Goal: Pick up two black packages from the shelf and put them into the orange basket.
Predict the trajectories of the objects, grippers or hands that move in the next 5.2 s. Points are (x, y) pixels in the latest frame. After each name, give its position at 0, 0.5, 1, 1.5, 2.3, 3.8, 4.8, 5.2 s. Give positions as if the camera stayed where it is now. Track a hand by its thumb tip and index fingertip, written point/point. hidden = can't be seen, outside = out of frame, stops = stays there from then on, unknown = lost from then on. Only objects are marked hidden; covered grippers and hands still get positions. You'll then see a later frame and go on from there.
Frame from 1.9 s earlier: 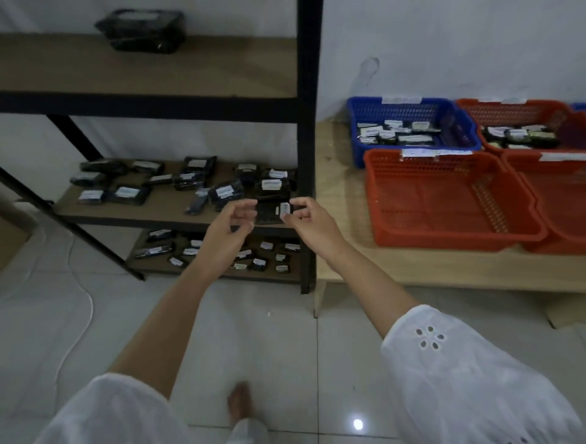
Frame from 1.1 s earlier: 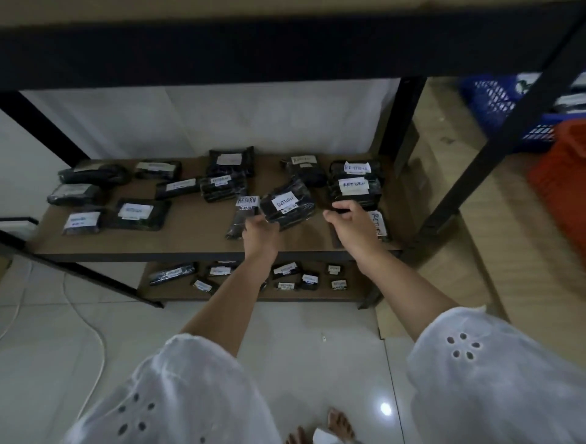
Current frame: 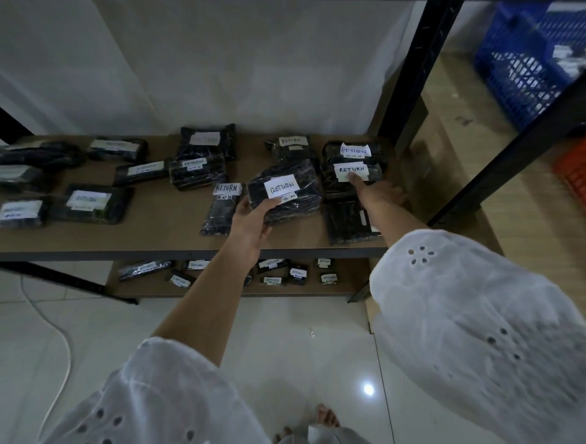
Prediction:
large black package with RETURN label: (285, 190) (281, 201) (350, 283) hidden outside outside outside outside
oblong black package with RETURN label: (353, 175) (346, 170) (459, 223) outside outside outside outside outside
left hand: (277, 201)/(261, 194) (273, 208)/(259, 202) (316, 311)/(288, 264) unknown
right hand: (350, 173)/(385, 186) (338, 172)/(378, 167) (470, 220)/(504, 193) outside outside outside outside outside

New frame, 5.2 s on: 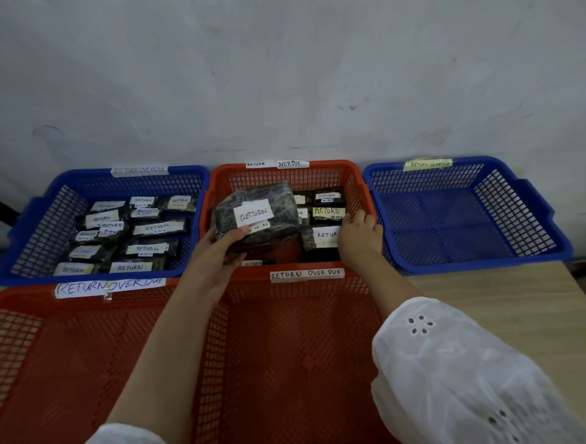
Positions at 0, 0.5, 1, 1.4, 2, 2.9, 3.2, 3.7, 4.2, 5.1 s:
large black package with RETURN label: (257, 218) (233, 216) (208, 210) (204, 213) (198, 206) (158, 222) (170, 221) (214, 215) (368, 192) (391, 198)
left hand: (247, 227)/(240, 218) (223, 227)/(218, 219) (196, 221)/(193, 214) (190, 222)/(187, 217) (182, 214)/(182, 211) (141, 232)/(140, 230) (153, 229)/(152, 228) (199, 225)/(198, 220) (340, 198)/(326, 198) (386, 223)/(362, 196)
right hand: (347, 235)/(352, 215) (326, 236)/(317, 215) (260, 236)/(259, 216) (266, 243)/(249, 229) (213, 248)/(211, 210) (251, 237)/(262, 226) (252, 237)/(266, 228) (270, 186)/(262, 195) (395, 186)/(394, 176) (412, 190)/(414, 197)

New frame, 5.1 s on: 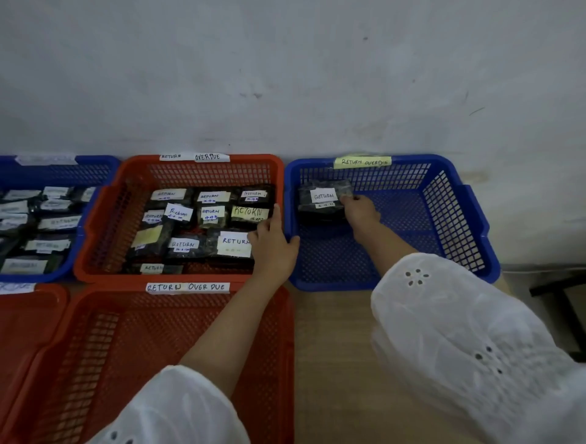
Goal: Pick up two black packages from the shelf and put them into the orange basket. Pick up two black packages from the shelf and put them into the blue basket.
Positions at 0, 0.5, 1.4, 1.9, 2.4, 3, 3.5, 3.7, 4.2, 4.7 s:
left hand: (295, 232)/(272, 199) (186, 248)/(192, 224) outside outside outside outside outside outside outside outside
right hand: (343, 192)/(352, 199) (253, 212)/(295, 184) outside outside outside outside outside outside outside outside

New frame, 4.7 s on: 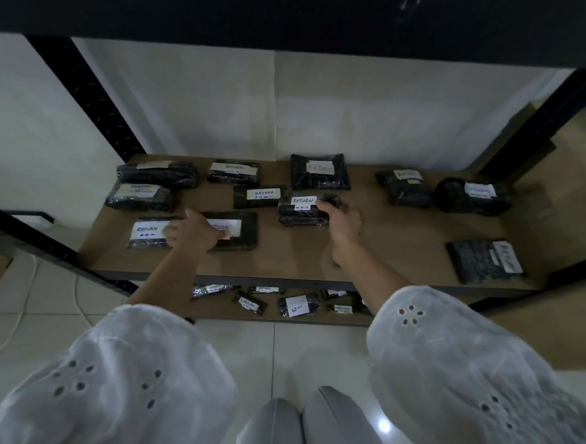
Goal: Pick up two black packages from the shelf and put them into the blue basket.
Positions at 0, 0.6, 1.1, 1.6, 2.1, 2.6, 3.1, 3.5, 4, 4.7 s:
thick glossy black package with RETURN label: (308, 209) (382, 249) hidden hidden outside outside outside outside outside outside
flat rectangular black package with RETURN label: (224, 231) (260, 265) outside outside outside outside outside outside outside outside
left hand: (226, 234)/(187, 218) (235, 264)/(213, 226) outside unknown
right hand: (315, 202)/(331, 199) (410, 246)/(404, 241) unknown

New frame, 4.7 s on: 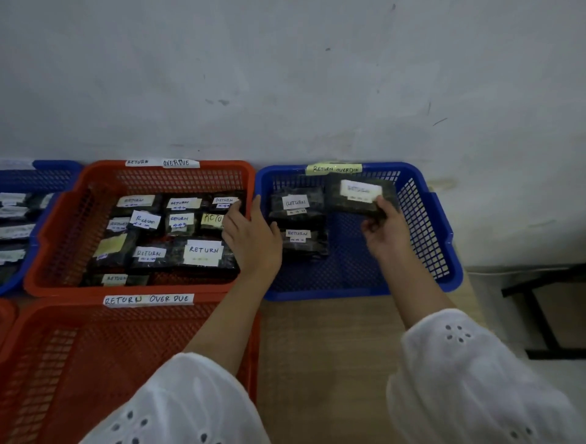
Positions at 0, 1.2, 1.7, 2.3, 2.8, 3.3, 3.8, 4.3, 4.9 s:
flat rectangular black package with RETURN label: (361, 196) (356, 209) (356, 209) (356, 209) hidden hidden hidden hidden hidden
left hand: (270, 220)/(252, 194) (258, 238)/(250, 211) (127, 342)/(132, 304) outside unknown
right hand: (372, 200)/(374, 198) (320, 221)/(332, 210) (192, 344)/(226, 310) outside unknown

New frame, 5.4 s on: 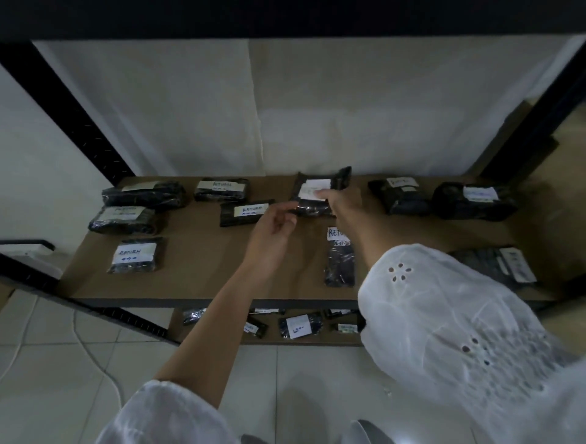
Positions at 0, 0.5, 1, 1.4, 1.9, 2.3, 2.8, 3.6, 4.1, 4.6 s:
black pouch with faint RETURN label: (320, 191) (472, 207) (488, 226) (503, 222) outside hidden hidden (408, 200) (366, 179) (376, 181)
square dark package with two labels: (401, 195) (401, 195) (401, 194) (396, 193) (443, 277) outside outside (349, 232) (353, 221) (419, 217)
left hand: (295, 218)/(300, 205) (376, 210)/(376, 206) (406, 201)/(368, 193) (393, 203)/(388, 203) (437, 306)/(434, 307) outside outside (346, 250)/(330, 240) (351, 236)/(340, 228) (413, 231)/(403, 222)
right hand: (312, 191)/(323, 193) (484, 198)/(484, 197) (498, 219)/(496, 216) (511, 216)/(501, 218) outside unknown

